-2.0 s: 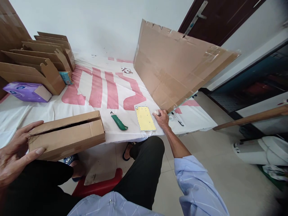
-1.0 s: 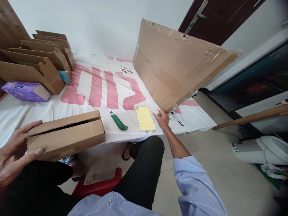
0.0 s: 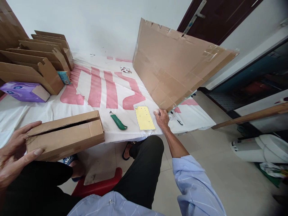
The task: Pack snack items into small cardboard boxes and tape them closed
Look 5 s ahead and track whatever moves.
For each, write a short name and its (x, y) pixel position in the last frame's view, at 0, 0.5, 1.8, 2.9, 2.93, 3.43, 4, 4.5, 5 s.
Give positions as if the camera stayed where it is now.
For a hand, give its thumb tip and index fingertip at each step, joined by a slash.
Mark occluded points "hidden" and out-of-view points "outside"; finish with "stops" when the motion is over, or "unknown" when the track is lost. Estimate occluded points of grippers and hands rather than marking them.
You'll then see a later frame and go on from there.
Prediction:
small brown cardboard box: (66, 136) (66, 136) (70, 136) (69, 136) (68, 137) (68, 134) (67, 135) (71, 133) (76, 130)
left hand: (43, 145)/(44, 133) (43, 145)/(43, 135) (45, 144)/(46, 135) (26, 140)/(45, 123) (24, 139)/(45, 122) (60, 141)/(48, 117) (50, 137)/(43, 117) (5, 143)/(28, 119) (9, 155)/(32, 123)
right hand: (155, 112)/(157, 110) (155, 112)/(156, 111) (160, 112)/(160, 110) (91, 132)/(88, 126) (92, 132)/(89, 129) (82, 154)/(84, 150) (81, 147)/(88, 135) (90, 131)/(91, 126) (88, 134)/(81, 126)

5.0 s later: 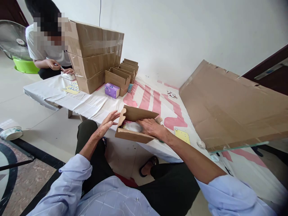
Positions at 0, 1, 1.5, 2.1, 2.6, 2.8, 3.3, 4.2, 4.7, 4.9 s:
small brown cardboard box: (136, 125) (136, 130) (138, 130) (139, 129) (142, 112) (147, 111) (156, 108) (163, 113) stops
pink and teal wet wipes pack: (132, 127) (131, 131) (132, 131) (149, 118) (177, 125) (171, 134) (168, 140) (129, 124) (127, 125) (126, 124)
left hand: (112, 121)/(117, 110) (121, 141)/(120, 116) (122, 141)/(120, 115) (122, 133)/(123, 110) (128, 119)/(130, 100) (133, 116)/(135, 99) (140, 113)/(138, 99) (124, 118)/(123, 117) (120, 118)/(119, 121) (119, 116)/(119, 120)
right hand: (139, 132)/(136, 124) (136, 137)/(134, 127) (136, 138)/(132, 126) (155, 123)/(151, 110) (180, 128)/(180, 115) (175, 135)/(173, 126) (174, 142)/(171, 131) (141, 124)/(136, 120) (138, 122)/(130, 122) (138, 122)/(131, 119)

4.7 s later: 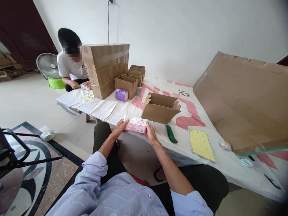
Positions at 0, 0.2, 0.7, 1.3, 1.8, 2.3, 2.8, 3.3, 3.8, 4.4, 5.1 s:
pink and teal wet wipes pack: (135, 125) (135, 123) (135, 114) (137, 107) (135, 119) (136, 116) (137, 111) (137, 99) (136, 119) (136, 126) (138, 125)
left hand: (129, 118)/(129, 122) (128, 117)/(129, 121) (126, 110)/(127, 114) (125, 103)/(128, 107) (124, 113)/(128, 120) (125, 110)/(128, 117) (124, 106)/(129, 111) (125, 92)/(130, 98) (126, 113)/(130, 118) (130, 130)/(133, 118) (130, 132)/(135, 117)
right hand: (146, 122)/(140, 123) (145, 121)/(139, 120) (148, 112)/(140, 112) (153, 105)/(143, 104) (148, 117)/(140, 118) (148, 115)/(140, 116) (150, 110)/(143, 108) (151, 96)/(143, 94) (139, 125)/(142, 115) (142, 133)/(144, 120) (171, 115)/(173, 109)

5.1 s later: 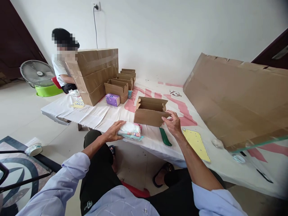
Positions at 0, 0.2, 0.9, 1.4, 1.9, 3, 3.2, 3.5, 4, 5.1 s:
small brown cardboard box: (151, 112) (146, 112) (144, 119) (140, 111) (113, 97) (110, 99) (110, 99) (110, 98) (114, 93) (118, 89)
left hand: (123, 138)/(126, 121) (126, 134)/(126, 119) (125, 122)/(132, 119) (121, 115)/(127, 112) (97, 99)/(100, 96) (116, 113)/(104, 103) (114, 112)/(103, 104) (114, 112)/(101, 104) (119, 106)/(108, 99) (124, 99)/(114, 93)
right hand: (162, 117)/(164, 111) (159, 119)/(158, 117) (153, 134)/(148, 133) (155, 129)/(155, 123) (162, 134)/(163, 131) (163, 136)/(164, 132) stops

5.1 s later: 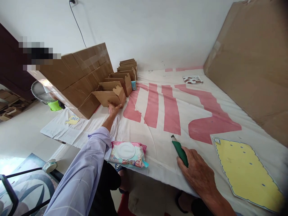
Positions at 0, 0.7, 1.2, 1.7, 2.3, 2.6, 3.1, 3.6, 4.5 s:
pink and teal wet wipes pack: (127, 154) (127, 154) (127, 154) (134, 151) (130, 151) (133, 152) (132, 153) (132, 152) (134, 155)
left hand: (121, 105)/(108, 100) (121, 105)/(110, 99) (124, 145)/(127, 126) (125, 163)/(131, 140) (124, 163)/(127, 141) (125, 164)/(128, 141) (125, 163)/(127, 142) (124, 162)/(126, 142) (124, 159)/(130, 143)
right hand: (181, 155)/(180, 148) (179, 154)/(179, 147) (179, 153)/(179, 146) (177, 150)/(178, 145) (184, 156)/(183, 148) (182, 152)/(183, 147) (183, 152)/(184, 148) (184, 155)/(184, 151) (182, 152)/(183, 147)

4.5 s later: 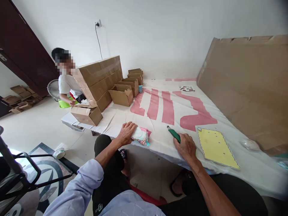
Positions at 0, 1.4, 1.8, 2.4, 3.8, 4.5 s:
pink and teal wet wipes pack: (140, 136) (121, 106) stops
left hand: (132, 139)/(138, 127) (124, 110)/(122, 111) unknown
right hand: (176, 137)/(176, 134) (173, 140)/(173, 138) (172, 140)/(173, 138) (173, 141)/(173, 138) (184, 140)/(186, 138) (177, 140)/(178, 138)

